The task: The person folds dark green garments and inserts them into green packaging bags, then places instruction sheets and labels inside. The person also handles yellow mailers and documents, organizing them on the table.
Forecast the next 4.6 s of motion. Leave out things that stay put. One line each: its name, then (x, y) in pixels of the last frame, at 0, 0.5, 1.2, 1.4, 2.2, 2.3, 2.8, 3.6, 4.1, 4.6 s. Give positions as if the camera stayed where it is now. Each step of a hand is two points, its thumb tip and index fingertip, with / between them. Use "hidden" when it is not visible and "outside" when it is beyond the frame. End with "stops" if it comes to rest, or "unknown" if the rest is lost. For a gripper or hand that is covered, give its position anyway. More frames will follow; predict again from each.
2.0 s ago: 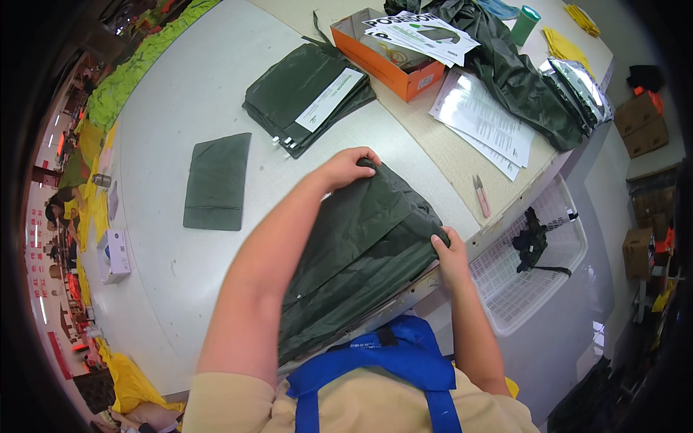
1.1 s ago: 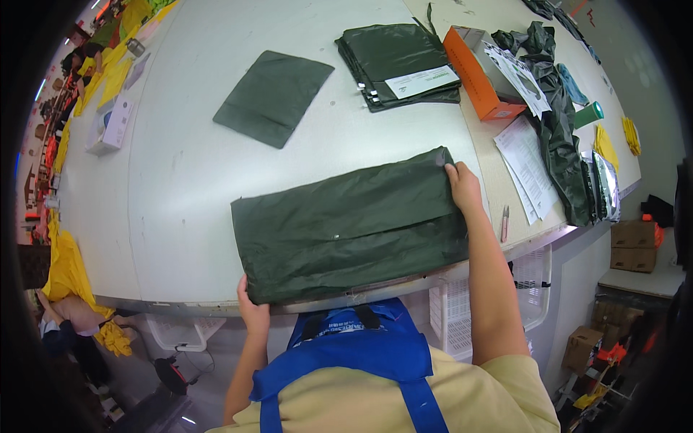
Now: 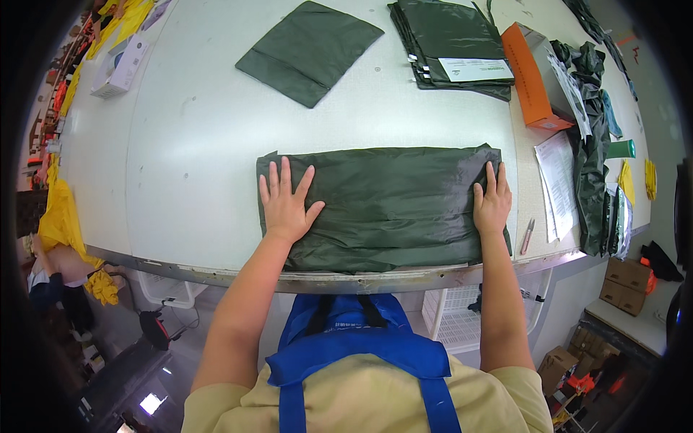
dark green garment: (379, 209) (391, 216) (458, 189) (458, 193) (458, 191) (456, 189) (451, 178) (436, 178) (422, 183) (394, 191)
left hand: (320, 201)/(310, 167) (283, 226)/(271, 180) (424, 264)/(440, 224) (437, 270)/(452, 227) (393, 247)/(414, 210) (389, 246)/(412, 211) (378, 233)/(403, 194) (440, 241)/(470, 236) (390, 272)/(371, 235) (370, 233)/(367, 214)
right hand: (476, 186)/(489, 165) (407, 207)/(400, 186) (466, 267)/(462, 254) (488, 269)/(495, 258) (471, 239)/(478, 230) (467, 235)/(473, 227) (461, 225)/(472, 211) (419, 257)/(416, 256) (454, 224)/(453, 213) (445, 192)/(466, 164)

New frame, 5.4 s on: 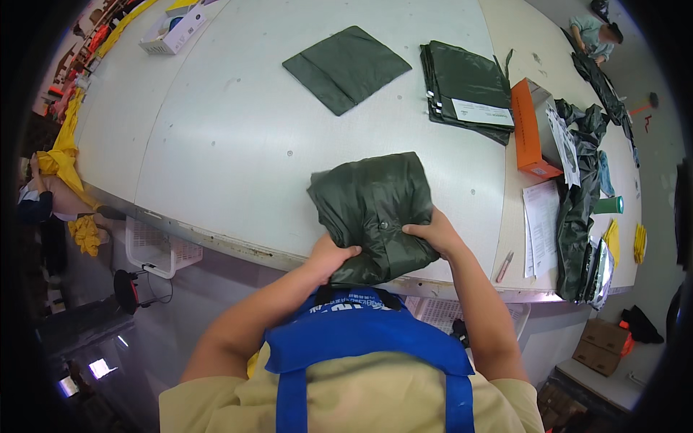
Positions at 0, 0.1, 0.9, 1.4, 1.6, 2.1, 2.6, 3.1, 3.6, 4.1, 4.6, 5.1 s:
dark green garment: (375, 216) (370, 217) (363, 221) (348, 269) (390, 256) (442, 255) (480, 245) (437, 234) (435, 234) (370, 266) (393, 238) (384, 226)
green zip bag with printed label: (468, 87) (468, 87) (468, 87) (468, 87) (468, 87) (468, 88) (373, 167) (348, 180) (345, 173) (346, 159) (347, 158) (353, 152)
left hand: (359, 251)/(353, 230) (360, 251)/(353, 232) (346, 252)/(361, 246) (333, 231)/(349, 228) (404, 158)/(412, 141) (439, 106)/(436, 105) (334, 237)/(336, 226) (328, 233)/(307, 194) (325, 218)/(322, 191) (329, 189)/(344, 175) (350, 224)/(355, 213) (360, 187)/(356, 182)
right hand: (407, 231)/(412, 212) (403, 227)/(413, 205) (380, 277)/(394, 238) (381, 319)/(393, 267) (416, 306)/(424, 269) (457, 300)/(465, 274) (474, 282)/(483, 256) (436, 260)/(447, 242) (435, 260)/(445, 244) (415, 285)/(409, 245) (397, 250)/(415, 223) (393, 253)/(416, 212)

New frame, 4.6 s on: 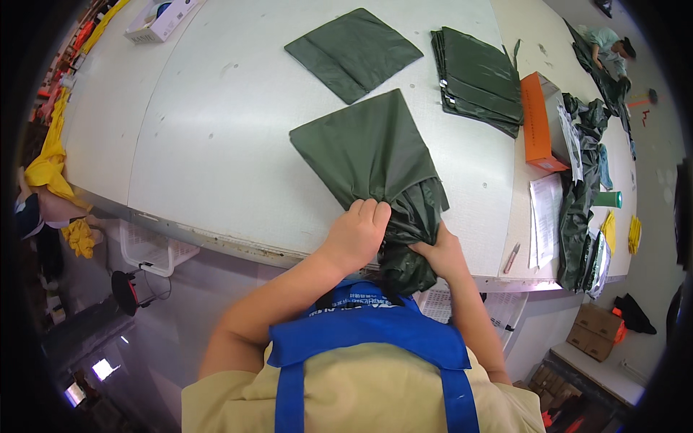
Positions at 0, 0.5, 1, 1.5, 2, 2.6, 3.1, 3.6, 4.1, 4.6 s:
dark green garment: (409, 233) (402, 221) (399, 254) (420, 231) (417, 236) (432, 237) (385, 241) (379, 245) (374, 246) hidden
green zip bag with printed label: (366, 152) (372, 147) (366, 153) (440, 157) (439, 153) (437, 165) (395, 176) (373, 178) (369, 178) (367, 180)
left hand: (372, 222)/(378, 212) (382, 184)/(376, 178) (408, 195)/(407, 189) (367, 230)/(370, 196) (387, 217)/(395, 188) (375, 226)/(380, 190) (360, 226)/(368, 209) (358, 255)/(368, 214) (361, 244)/(365, 207) (346, 249)/(358, 223)
right hand: (415, 245)/(431, 217) (412, 249)/(434, 207) (407, 248)/(426, 203) (433, 223)/(442, 208) (433, 219)/(440, 203) (445, 205)/(442, 192) (420, 213)/(422, 200) (398, 210)/(392, 187) (368, 205)/(372, 178) unknown

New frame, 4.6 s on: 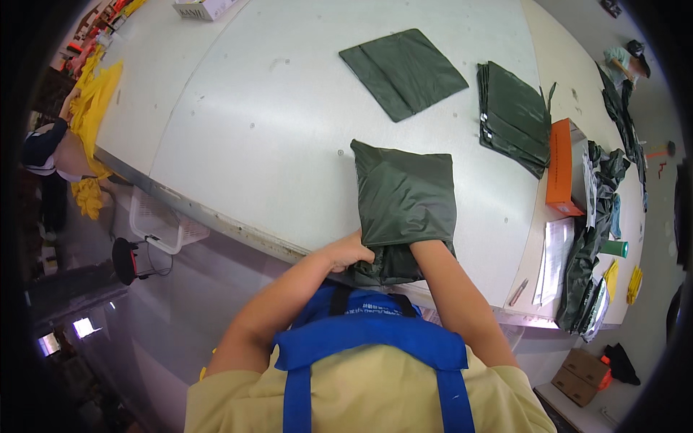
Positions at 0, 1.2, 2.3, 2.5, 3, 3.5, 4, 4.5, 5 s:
dark green garment: hidden (389, 283) (402, 228) (411, 223) (418, 225) (412, 241) (414, 247) (416, 247) (411, 260)
green zip bag with printed label: (406, 198) (399, 218) (434, 254) (436, 252) (441, 254) (442, 258) (444, 263) (447, 266) (434, 262)
left hand: (372, 260)/(386, 237) (362, 267)/(365, 247) (401, 226)/(385, 207) (409, 231)/(398, 213) (411, 233)/(400, 213) (414, 237)/(412, 212) (413, 231)/(418, 236) (405, 234)/(405, 232) (418, 205)/(416, 198)

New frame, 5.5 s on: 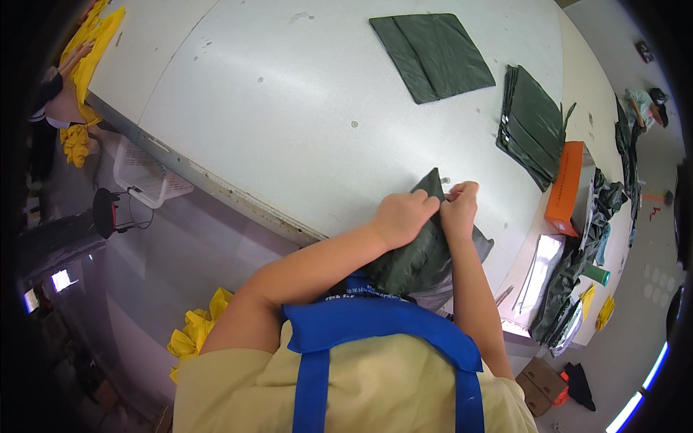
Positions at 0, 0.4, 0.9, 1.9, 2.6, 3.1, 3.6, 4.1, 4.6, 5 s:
dark green garment: (410, 243) (410, 237) (429, 205) (431, 204) hidden hidden hidden hidden hidden hidden
green zip bag with printed label: (424, 249) (435, 231) (447, 228) (445, 222) (450, 218) (444, 225) (445, 229) (446, 224) (437, 229) (433, 233)
left hand: (423, 213)/(424, 208) (378, 231)/(384, 227) (391, 238)/(386, 237) (399, 244)/(392, 240) (428, 221)/(423, 216) (418, 215)/(418, 209) (417, 214)/(416, 207) (399, 249)/(381, 217) (384, 257)/(373, 224) (388, 249)/(370, 223)
right hand: (446, 200)/(455, 194) (415, 250)/(432, 231) (401, 253)/(398, 233) (397, 245)/(406, 232) (410, 233)/(418, 207) (417, 252)/(430, 244) (404, 264)/(402, 256) (413, 252)/(411, 248) (423, 227)/(420, 223) (426, 209)/(425, 206)

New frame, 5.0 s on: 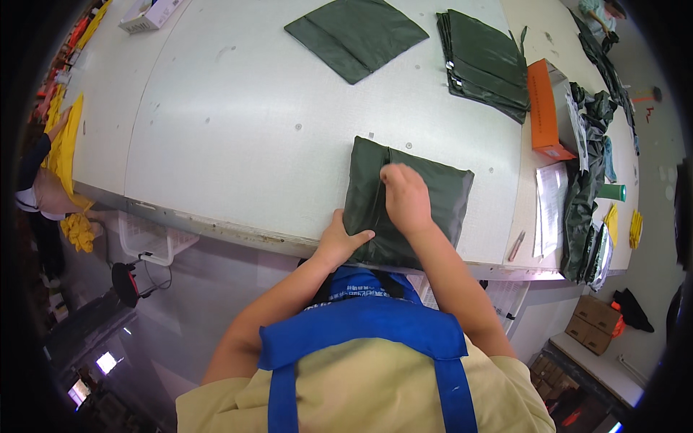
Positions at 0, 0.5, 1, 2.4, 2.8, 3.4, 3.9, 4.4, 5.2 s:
green zip bag with printed label: (408, 204) (412, 205) (510, 295) hidden hidden hidden hidden hidden hidden
plain green zip bag: (356, 37) (356, 37) (356, 37) (356, 37) (363, 37) (393, 125) (387, 127) (382, 126) (379, 124)
left hand: (371, 234)/(349, 214) (377, 243)/(368, 205) (441, 331)/(470, 301) (419, 174)/(413, 144) (358, 103)/(344, 79) (414, 204)/(412, 173) (413, 203)/(414, 174) (415, 198)/(418, 175) (418, 198)/(423, 176)
right hand: (389, 182)/(386, 179) (398, 204)/(419, 184) (521, 331)/(529, 319) (520, 198)/(528, 184) (541, 216)/(554, 218) (565, 166)/(588, 150) (568, 143)/(576, 135) (559, 152)/(560, 149) (566, 122)/(574, 115)

